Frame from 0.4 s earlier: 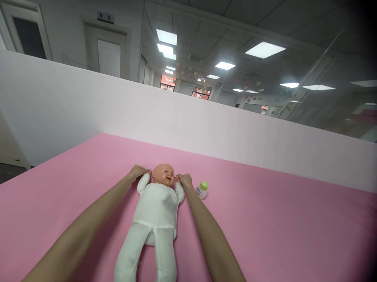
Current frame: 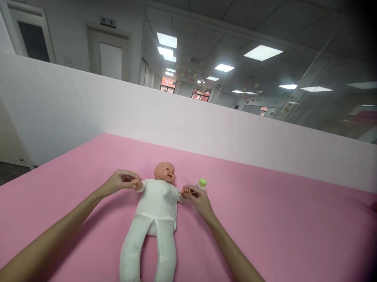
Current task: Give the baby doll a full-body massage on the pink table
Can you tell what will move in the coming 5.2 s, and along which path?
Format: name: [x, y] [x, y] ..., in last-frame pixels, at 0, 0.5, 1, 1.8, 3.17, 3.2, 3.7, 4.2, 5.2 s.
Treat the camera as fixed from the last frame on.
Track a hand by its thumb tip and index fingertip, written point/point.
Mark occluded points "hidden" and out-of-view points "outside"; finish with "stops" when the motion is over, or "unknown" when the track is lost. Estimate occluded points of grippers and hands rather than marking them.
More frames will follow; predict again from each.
left hand: [138, 184]/[140, 180] [139, 186]/[140, 183] [153, 170]/[146, 173] [126, 222]/[130, 216] [142, 188]/[144, 184] [140, 194]/[142, 190] [141, 190]/[143, 188] [152, 169]/[146, 173] [139, 191]/[141, 188]
right hand: [185, 191]/[183, 189] [182, 201]/[179, 200] [176, 174]/[181, 181] [181, 226]/[179, 220] [182, 192]/[180, 189] [182, 198]/[179, 195] [184, 193]/[181, 191] [177, 173]/[178, 180] [185, 198]/[181, 196]

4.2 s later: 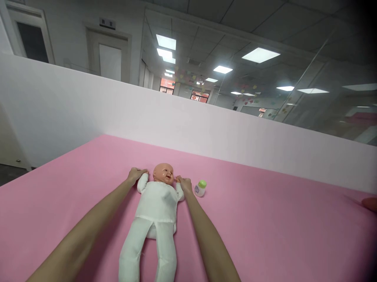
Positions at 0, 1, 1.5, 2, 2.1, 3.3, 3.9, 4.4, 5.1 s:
left hand: [151, 170]/[145, 174] [138, 193]/[141, 190] [152, 170]/[146, 175] [141, 185]/[144, 181] [136, 197]/[140, 192] [150, 165]/[146, 170] [125, 222]/[130, 214] [151, 168]/[151, 170] [138, 171]/[139, 171]
right hand: [177, 174]/[178, 181] [185, 200]/[181, 197] [177, 174]/[179, 182] [185, 185]/[182, 184] [186, 195]/[183, 193] [178, 171]/[178, 180] [184, 221]/[180, 218] [182, 173]/[179, 176] [183, 179]/[181, 179]

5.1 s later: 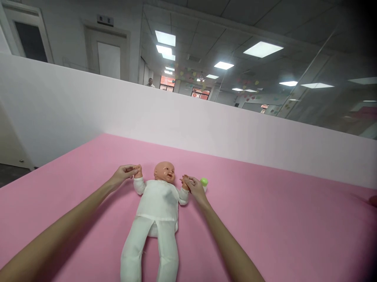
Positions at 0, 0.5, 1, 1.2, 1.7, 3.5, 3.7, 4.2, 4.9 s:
left hand: [139, 170]/[140, 170] [130, 216]/[134, 209] [117, 178]/[116, 179] [116, 182]/[114, 182] [115, 180]/[113, 177] unknown
right hand: [184, 178]/[182, 178] [181, 221]/[179, 217] [207, 192]/[210, 197] [205, 194]/[209, 201] unknown

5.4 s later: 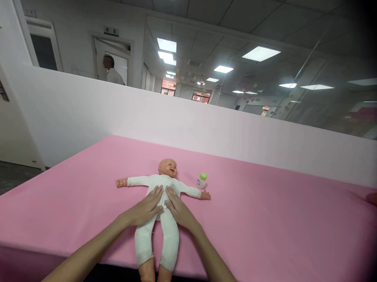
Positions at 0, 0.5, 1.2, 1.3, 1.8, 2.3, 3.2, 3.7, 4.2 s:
left hand: [162, 207]/[163, 189] [168, 184]/[163, 175] [158, 201]/[158, 186] [162, 204]/[164, 188] [168, 186]/[164, 176] [153, 196]/[151, 184] [165, 184]/[160, 175] [158, 200]/[153, 187] [170, 199]/[170, 183]
right hand: [165, 201]/[165, 187] [166, 187]/[167, 177] [172, 199]/[173, 189] [169, 200]/[168, 188] [169, 188]/[171, 179] [175, 196]/[177, 187] [172, 187]/[174, 180] [175, 199]/[176, 189] [165, 192]/[165, 181]

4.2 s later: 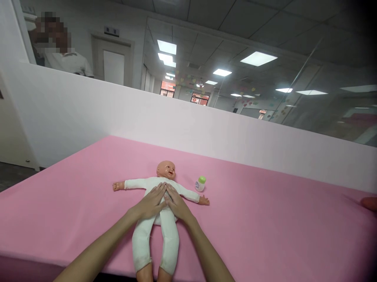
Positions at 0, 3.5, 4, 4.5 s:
left hand: [169, 202]/[169, 186] [125, 250]/[132, 234] unknown
right hand: [164, 196]/[163, 184] [206, 195]/[203, 196] [202, 196]/[204, 199] [192, 177]/[190, 178]

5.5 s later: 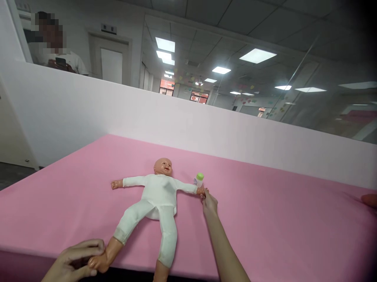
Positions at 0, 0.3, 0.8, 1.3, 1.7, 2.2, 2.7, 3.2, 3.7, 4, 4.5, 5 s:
right hand: [203, 184]/[205, 190] [200, 177]/[200, 181] [167, 172]/[169, 181] [201, 181]/[203, 187] [191, 173]/[190, 177] [179, 171]/[179, 179] [201, 183]/[203, 189] [171, 173]/[172, 182] [195, 176]/[196, 181] [201, 185]/[202, 191] [170, 174]/[173, 184] [198, 181]/[199, 188]

